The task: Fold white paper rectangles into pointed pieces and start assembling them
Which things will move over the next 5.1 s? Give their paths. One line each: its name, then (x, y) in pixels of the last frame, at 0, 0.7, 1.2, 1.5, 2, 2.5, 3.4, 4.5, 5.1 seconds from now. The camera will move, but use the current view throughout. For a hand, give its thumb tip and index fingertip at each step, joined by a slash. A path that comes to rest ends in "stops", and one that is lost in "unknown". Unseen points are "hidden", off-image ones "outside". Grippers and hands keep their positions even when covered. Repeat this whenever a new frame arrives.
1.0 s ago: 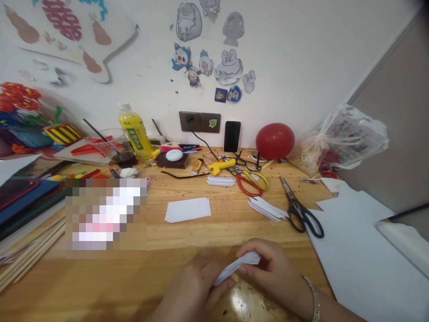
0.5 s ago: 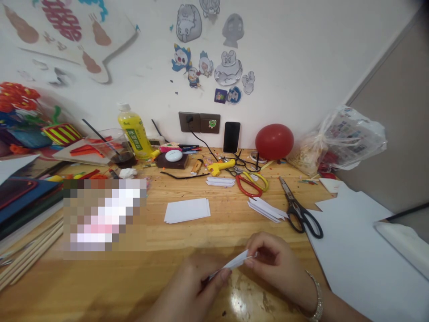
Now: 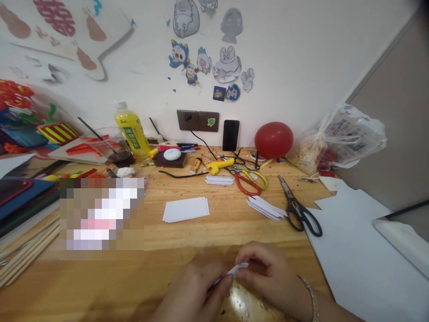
folded white paper strip: (233, 270) (231, 270) (233, 272) (233, 272) (233, 276) (235, 270) (228, 260) (232, 266) (232, 274)
left hand: (230, 277)/(227, 298) (228, 273)/(227, 291) (228, 275)/(224, 295) (226, 275)/(222, 294) (231, 277)/(232, 302) (226, 276)/(227, 284) (217, 262)/(213, 270) (227, 266)/(239, 278) (222, 277)/(225, 294)
right hand: (234, 271)/(238, 271) (234, 268)/(232, 263) (235, 275)/(238, 281) (234, 268)/(241, 283) (239, 275)/(236, 264) (242, 268)/(233, 259) (240, 260)/(240, 274) (245, 266)/(243, 279) (233, 274)/(233, 288)

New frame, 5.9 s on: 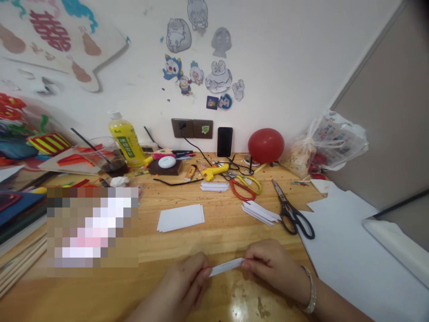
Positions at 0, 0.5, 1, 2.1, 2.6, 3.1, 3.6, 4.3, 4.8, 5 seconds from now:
folded white paper strip: (226, 267) (226, 260) (260, 211) stops
white paper rectangle: (180, 217) (180, 217) (182, 220) (221, 265) (228, 262) (226, 255) (225, 257) (226, 258) (228, 259) (233, 259)
left hand: (210, 269)/(202, 296) (204, 254)/(203, 270) (178, 229)/(179, 228) (214, 277)/(216, 245) (219, 273)/(226, 265) (217, 257)/(207, 266) (217, 256)/(207, 269) (216, 256)/(208, 271) (210, 260)/(208, 275) (215, 261)/(210, 279)
right hand: (240, 263)/(248, 281) (247, 249)/(256, 269) (275, 211)/(275, 218) (231, 280)/(228, 270) (235, 257)/(232, 243) (238, 246)/(242, 253) (239, 245)/(242, 253) (240, 245)/(247, 256) (238, 246)/(246, 256) (243, 251)/(237, 244)

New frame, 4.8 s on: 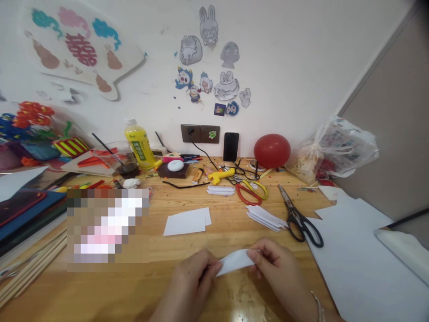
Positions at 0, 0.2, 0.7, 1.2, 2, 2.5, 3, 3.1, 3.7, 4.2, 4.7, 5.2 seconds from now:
white paper rectangle: (235, 261) (240, 261) (250, 268) (249, 266) (237, 265) (233, 260) (224, 264) (227, 264) (220, 253) (238, 268) (232, 277) (232, 256)
left hand: (217, 263)/(215, 277) (221, 263)/(217, 281) (230, 270)/(223, 288) (232, 269)/(221, 287) (236, 281)/(224, 290) (229, 264)/(219, 285) (235, 280)/(243, 275) (239, 284)/(244, 276) (230, 263)/(234, 254) (235, 269)/(243, 271) (233, 270)/(226, 252) (235, 272)/(234, 283)
right hand: (244, 250)/(252, 261) (250, 255)/(244, 248) (233, 284)/(232, 308) (243, 264)/(249, 308) (252, 246)/(265, 281) (251, 252)/(262, 283) (236, 290)/(236, 297) (233, 293)/(237, 303) (230, 287)/(230, 303) (235, 272)/(235, 288) (241, 276)/(239, 285) (245, 286)/(240, 292)

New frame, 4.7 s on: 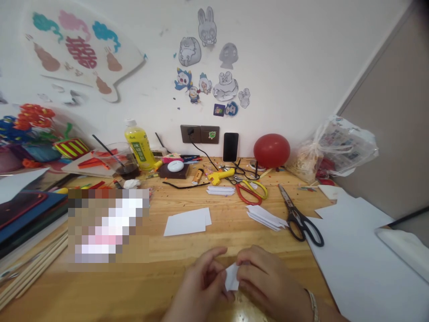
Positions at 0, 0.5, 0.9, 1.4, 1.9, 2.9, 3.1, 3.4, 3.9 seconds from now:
white paper rectangle: (232, 276) (232, 256) (230, 246) (233, 248) (232, 249) stops
left hand: (233, 270)/(226, 252) (235, 272)/(234, 283) (236, 268)/(234, 272) (240, 273)/(238, 280) (244, 275)/(237, 282) (248, 277)/(238, 280) (248, 280)/(238, 287) (247, 278)/(239, 290) (243, 276)/(234, 293)
right hand: (241, 276)/(239, 285) (245, 285)/(240, 291) (240, 262)/(239, 270) (240, 263)/(239, 264) (238, 267)/(240, 270) (241, 272)/(237, 269) (241, 273)/(237, 271) (242, 273)/(236, 268) (242, 260)/(240, 248)

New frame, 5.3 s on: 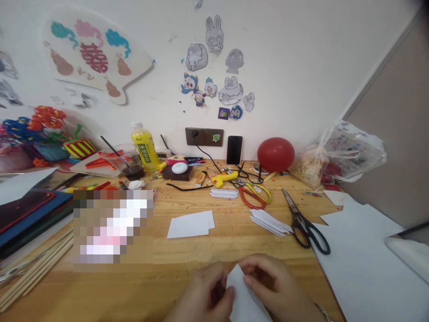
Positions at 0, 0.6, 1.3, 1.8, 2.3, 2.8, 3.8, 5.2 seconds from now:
white paper rectangle: (245, 299) (246, 307) (249, 321) outside (248, 306) (248, 309) (254, 320) (245, 315)
left hand: (233, 290)/(226, 301) (245, 280)/(227, 297) (246, 303)/(236, 315) (249, 297)/(235, 314) (242, 278)/(229, 293) (242, 276)/(231, 291) (243, 287)/(234, 299) (245, 290)/(222, 299)
right hand: (246, 279)/(238, 271) (245, 280)/(239, 282) (239, 287)/(236, 295) (239, 288)/(240, 302) (245, 280)/(239, 284) (247, 290)/(236, 291) (240, 284)/(242, 292) (244, 287)/(236, 281)

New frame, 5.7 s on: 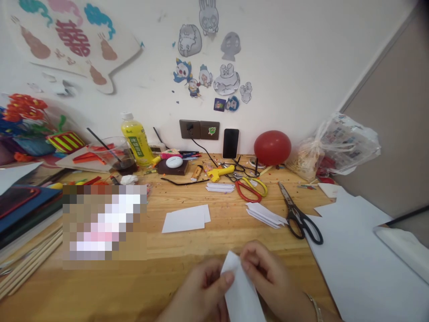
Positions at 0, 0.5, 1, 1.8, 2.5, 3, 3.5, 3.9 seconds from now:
white paper rectangle: (241, 290) (226, 260) (228, 255) (228, 254) (227, 256) (227, 256) (227, 258) (232, 258)
left hand: (241, 276)/(236, 293) (233, 265)/(229, 277) (237, 268)/(227, 270) (240, 279)/(233, 272) (239, 287)/(235, 274) (247, 290)/(235, 276) (240, 290)/(235, 275) (244, 294)/(239, 276)
right hand: (242, 264)/(241, 267) (237, 283)/(232, 284) (235, 281)/(233, 288) (232, 275)/(239, 275) (236, 275)/(240, 276) (239, 277)/(240, 277) (236, 280)/(237, 270) (237, 277)/(244, 273)

